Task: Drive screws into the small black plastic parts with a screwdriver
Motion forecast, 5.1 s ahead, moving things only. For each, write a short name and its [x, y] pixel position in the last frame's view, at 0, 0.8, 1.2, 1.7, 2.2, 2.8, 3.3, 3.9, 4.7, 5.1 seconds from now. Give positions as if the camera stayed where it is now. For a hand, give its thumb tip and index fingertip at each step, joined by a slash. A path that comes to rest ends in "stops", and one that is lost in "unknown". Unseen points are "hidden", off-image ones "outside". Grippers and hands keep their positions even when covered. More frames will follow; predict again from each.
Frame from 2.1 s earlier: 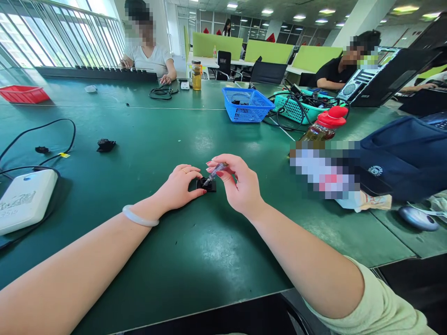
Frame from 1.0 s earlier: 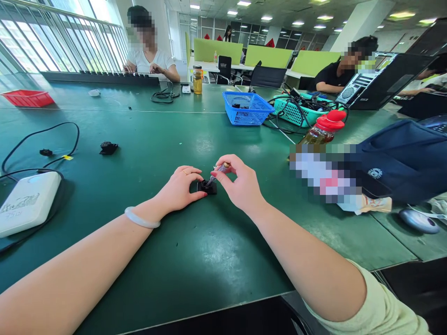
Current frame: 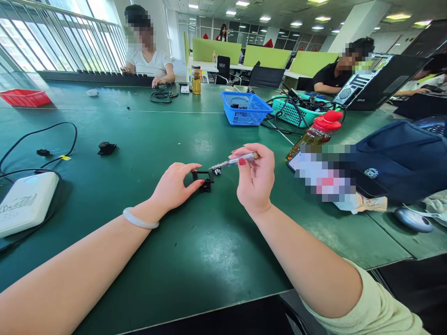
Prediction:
small silver screwdriver: [234, 161] [228, 163] [222, 168] [235, 164] [233, 167] [230, 167] [227, 170] [224, 172] [221, 176] [222, 177]
small black plastic base part: [205, 187] [205, 187] [205, 187] [199, 191] [176, 169] [100, 158] [99, 163] [99, 170] stops
thin black plastic frame bracket: [203, 175] [189, 184] hidden hidden hidden hidden [101, 150] [81, 160] [88, 163] [91, 164]
left hand: [202, 180]/[200, 167] [204, 195]/[192, 178] [210, 203]/[212, 172] [207, 197]/[210, 188] [175, 171]/[181, 167] [112, 160]/[104, 156] [108, 151]/[105, 148] [89, 163]/[93, 153] [92, 162]/[94, 160] [92, 164]/[98, 161]
right hand: [241, 158]/[240, 150] [233, 160]/[232, 158] [225, 165]/[222, 163] [244, 160]/[238, 154] [239, 160]/[234, 153] [234, 161]/[228, 155] [230, 163]/[224, 158] [228, 165]/[222, 160] stops

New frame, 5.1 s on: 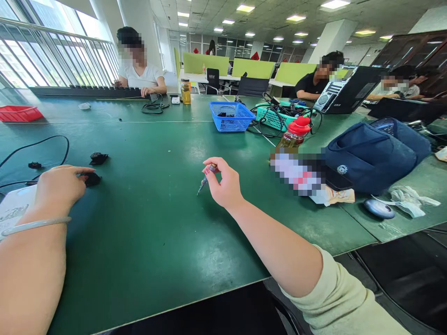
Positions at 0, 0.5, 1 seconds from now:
left hand: [85, 175]/[90, 172] [85, 175]/[91, 173] [82, 168]/[82, 167]

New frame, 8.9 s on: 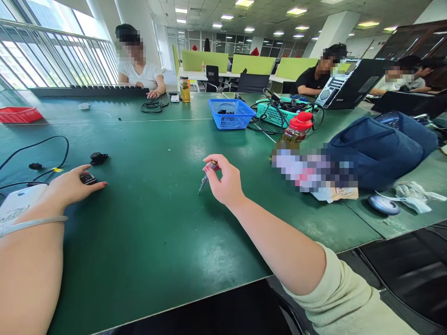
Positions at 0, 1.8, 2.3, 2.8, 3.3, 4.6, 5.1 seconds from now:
small silver screwdriver: [206, 177] [208, 175] [208, 168] [212, 164] [203, 172] stops
small black plastic base part: [89, 180] hidden [177, 184] [194, 192] stops
thin black plastic frame bracket: [84, 177] hidden [171, 181] [189, 191] stops
right hand: [208, 167]/[204, 164] [210, 166]/[205, 162] [200, 168]/[199, 157] [209, 162]/[204, 148] [204, 172]/[193, 165] [208, 168]/[197, 157] [204, 170]/[196, 159]

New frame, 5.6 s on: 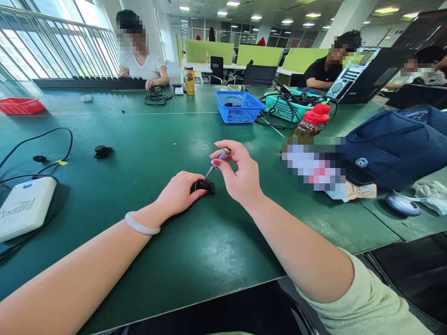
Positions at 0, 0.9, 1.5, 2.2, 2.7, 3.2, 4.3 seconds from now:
right hand: [219, 160]/[214, 148] [218, 161]/[213, 151] [211, 164]/[204, 154] [211, 169]/[193, 157] [212, 168]/[196, 154] [213, 165]/[202, 148] [219, 166]/[203, 159]

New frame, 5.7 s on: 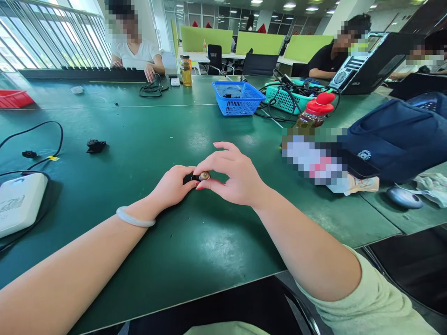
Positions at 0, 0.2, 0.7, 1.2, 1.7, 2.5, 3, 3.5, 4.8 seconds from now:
small silver screwdriver: [203, 176] [206, 167] [210, 168] [209, 170] [208, 168] [206, 170] [211, 161] [219, 156] [228, 154]
right hand: [200, 177]/[193, 175] [213, 164]/[191, 159] [220, 162]/[197, 160] [218, 165]/[195, 163] [216, 164]/[197, 160] [208, 169]/[192, 168] [204, 163]/[204, 159] [217, 146]/[224, 147] [235, 140]/[235, 141]

